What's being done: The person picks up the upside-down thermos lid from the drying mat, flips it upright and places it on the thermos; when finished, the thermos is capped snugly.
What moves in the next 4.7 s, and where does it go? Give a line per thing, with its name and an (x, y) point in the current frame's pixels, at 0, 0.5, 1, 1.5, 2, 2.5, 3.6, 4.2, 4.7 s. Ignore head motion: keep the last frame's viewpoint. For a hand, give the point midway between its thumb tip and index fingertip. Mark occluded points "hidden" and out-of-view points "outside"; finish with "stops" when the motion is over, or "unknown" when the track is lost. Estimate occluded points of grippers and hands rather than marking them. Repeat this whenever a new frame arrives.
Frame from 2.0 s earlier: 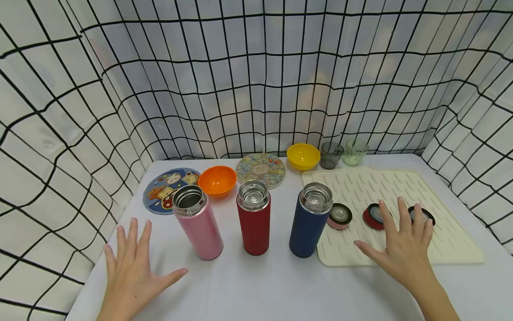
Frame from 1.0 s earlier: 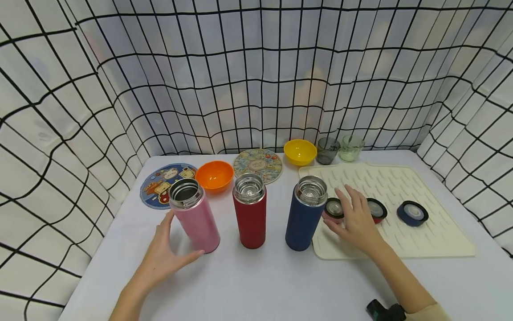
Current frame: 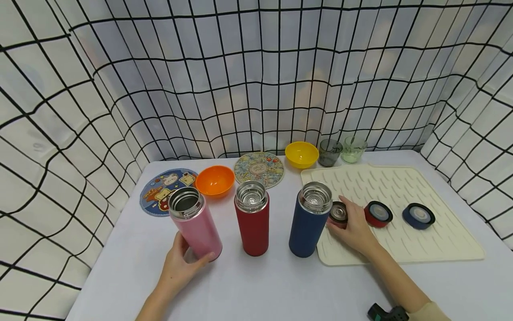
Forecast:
pink thermos lid: (338, 214) (339, 213) (348, 201) (373, 181) (327, 186) (260, 197) (187, 207) (181, 203) (175, 198)
right hand: (324, 210) (324, 210) (335, 198) (360, 182) (315, 186) (252, 197) (176, 208) (166, 202) (162, 196)

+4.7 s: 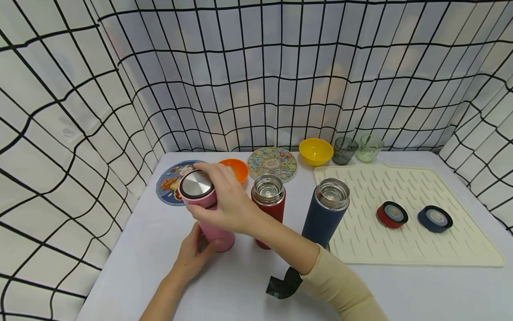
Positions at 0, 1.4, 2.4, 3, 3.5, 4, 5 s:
right hand: (184, 186) (193, 183) (194, 184) (193, 184) (192, 185) (191, 181) (195, 179)

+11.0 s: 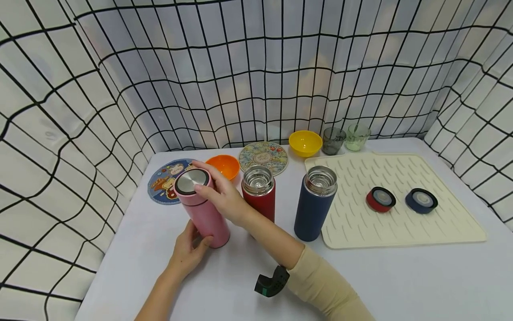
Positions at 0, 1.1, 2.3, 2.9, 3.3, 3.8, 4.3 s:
left hand: (201, 224) (201, 225) (202, 226) (202, 226) (202, 226) (194, 221) (168, 216)
right hand: (186, 174) (183, 179) (189, 177) (190, 176) (202, 183) (226, 219) (290, 227)

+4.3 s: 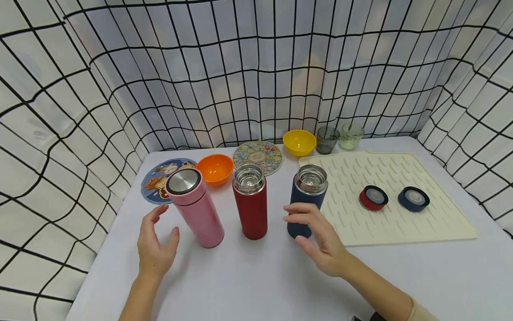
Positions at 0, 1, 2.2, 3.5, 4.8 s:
red thermos lid: (374, 198) (373, 197) (373, 198) (372, 190) (375, 173)
left hand: (160, 216) (228, 232) (238, 218) stops
right hand: (280, 226) (359, 189) (362, 194) (361, 188) (368, 172)

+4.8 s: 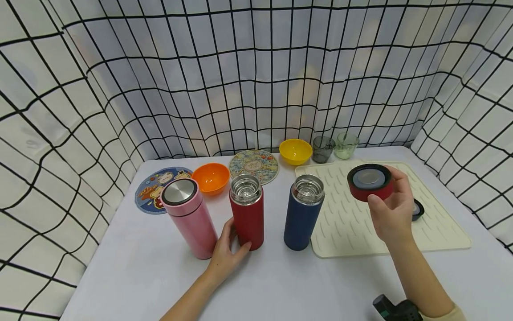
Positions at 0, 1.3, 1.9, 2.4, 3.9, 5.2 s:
red thermos lid: (370, 182) (273, 200) (256, 181) (255, 182) (246, 183) (246, 184)
right hand: (363, 180) (266, 197) (246, 183) (243, 181) (236, 180) (234, 179)

